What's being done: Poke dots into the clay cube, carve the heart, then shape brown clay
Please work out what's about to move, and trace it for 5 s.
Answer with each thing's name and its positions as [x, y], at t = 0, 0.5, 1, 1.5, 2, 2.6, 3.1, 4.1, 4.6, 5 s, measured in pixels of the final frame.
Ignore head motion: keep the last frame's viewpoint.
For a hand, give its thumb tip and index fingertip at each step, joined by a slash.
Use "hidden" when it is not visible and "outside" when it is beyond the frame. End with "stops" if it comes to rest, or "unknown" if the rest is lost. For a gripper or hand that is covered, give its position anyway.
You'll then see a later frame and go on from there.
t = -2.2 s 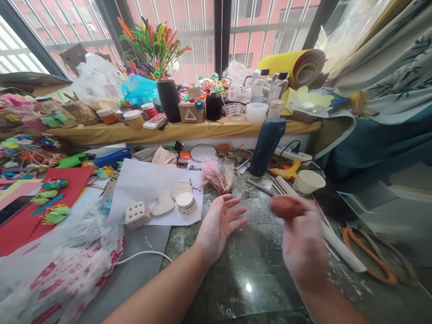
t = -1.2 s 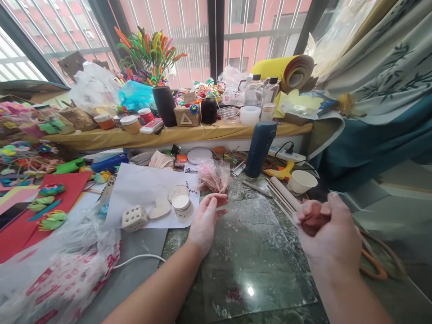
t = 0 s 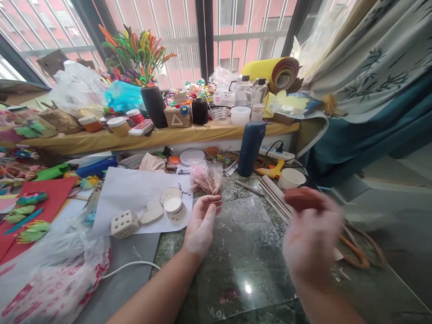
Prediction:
reddish-brown clay lump: [304, 199] [240, 241] [228, 209] [233, 230] [298, 194] hidden hidden [304, 208] [228, 233] [289, 200]
left hand: [213, 203]/[217, 198] [259, 269]/[249, 220] [207, 195]/[217, 197] [250, 259]/[241, 224] [198, 195]/[211, 193] [257, 265]/[251, 226] [201, 196]/[212, 196] [213, 199]/[218, 198] [246, 246]/[235, 219] [204, 194]/[215, 193]
right hand: [304, 203]/[294, 198] [239, 208]/[224, 221] [246, 224]/[251, 203] [244, 207]/[227, 212] [318, 195]/[311, 191] [241, 206]/[229, 211] unknown

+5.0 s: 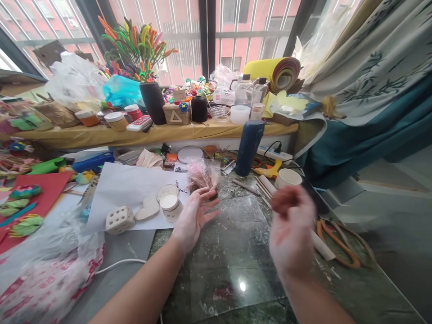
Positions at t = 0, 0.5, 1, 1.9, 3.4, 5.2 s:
reddish-brown clay lump: [284, 200] [232, 234] [205, 218] [209, 220] [274, 195] [317, 239]
left hand: [200, 192]/[211, 191] [245, 249]/[239, 211] [204, 193]/[215, 202] [208, 195]/[216, 198] [210, 197]/[215, 193] [213, 198]/[219, 203]
right hand: [305, 204]/[310, 193] [237, 206]/[225, 210] [225, 230]/[218, 214] [224, 228]/[219, 213] [267, 205]/[272, 187] [321, 238]/[300, 222]

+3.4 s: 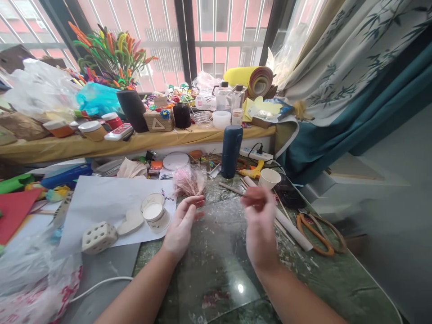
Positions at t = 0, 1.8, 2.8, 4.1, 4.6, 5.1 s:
reddish-brown clay lump: [254, 197] [287, 236] [218, 245] [218, 245] [218, 245] [220, 250]
left hand: [195, 205]/[201, 199] [198, 205]/[205, 209] [202, 207]/[207, 212] [200, 206]/[206, 209] [202, 206]/[206, 209] [202, 209]/[207, 213]
right hand: [248, 207]/[252, 189] [288, 236]/[272, 222] [244, 189]/[257, 230] [203, 236]/[226, 266] [216, 218]/[225, 245] [215, 257]/[212, 235]

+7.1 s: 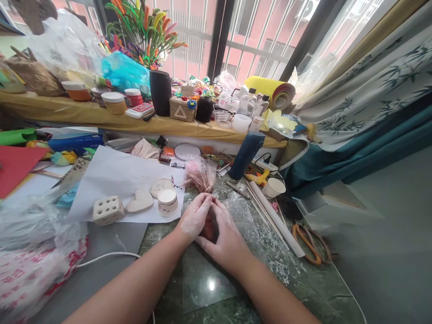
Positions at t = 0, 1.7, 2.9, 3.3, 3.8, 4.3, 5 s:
reddish-brown clay lump: [210, 229] hidden [216, 236] [216, 236] [216, 236] [218, 240] [267, 225]

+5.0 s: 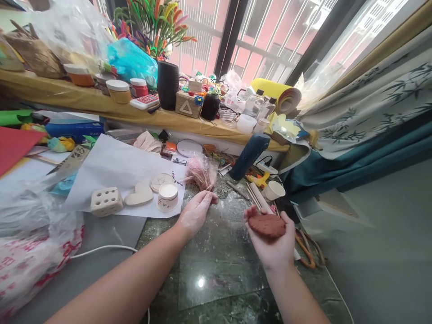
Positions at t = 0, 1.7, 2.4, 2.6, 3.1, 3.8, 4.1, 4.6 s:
reddish-brown clay lump: [267, 226] hidden hidden hidden [232, 219] [230, 228] [224, 228] [222, 222]
left hand: [210, 193]/[216, 200] [251, 267]/[240, 204] [222, 211]/[215, 228] [225, 219]/[220, 226] [224, 219]/[230, 206] [219, 206]/[220, 201] [223, 241]/[232, 220] [222, 232]/[228, 214]
right hand: [277, 210]/[263, 213] [214, 234]/[209, 202] [241, 210]/[206, 208] [227, 204]/[206, 207] [238, 198]/[230, 207] [232, 232]/[234, 205] [261, 219]/[256, 212] [273, 224]/[268, 220]

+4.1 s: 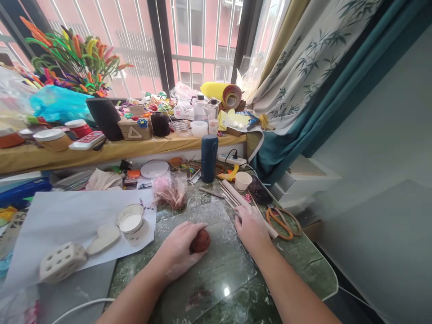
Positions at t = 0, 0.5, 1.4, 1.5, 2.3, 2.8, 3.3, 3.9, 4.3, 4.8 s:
small pale sculpting stick: hidden hidden [201, 230] [197, 234] hidden hidden hidden [193, 240] stops
left hand: [203, 254]/[207, 229] [200, 245]/[202, 225] [208, 253]/[207, 234] [209, 256]/[207, 235] [207, 254]/[201, 246] [208, 256]/[202, 244] [209, 256]/[199, 246] stops
right hand: [240, 215]/[234, 210] [246, 218]/[242, 215] [210, 218]/[202, 230] [215, 214]/[209, 233] [190, 224]/[202, 247] [191, 222]/[203, 243] [196, 220]/[205, 243] [194, 221]/[203, 243] [195, 225]/[202, 247] [197, 226]/[202, 249]

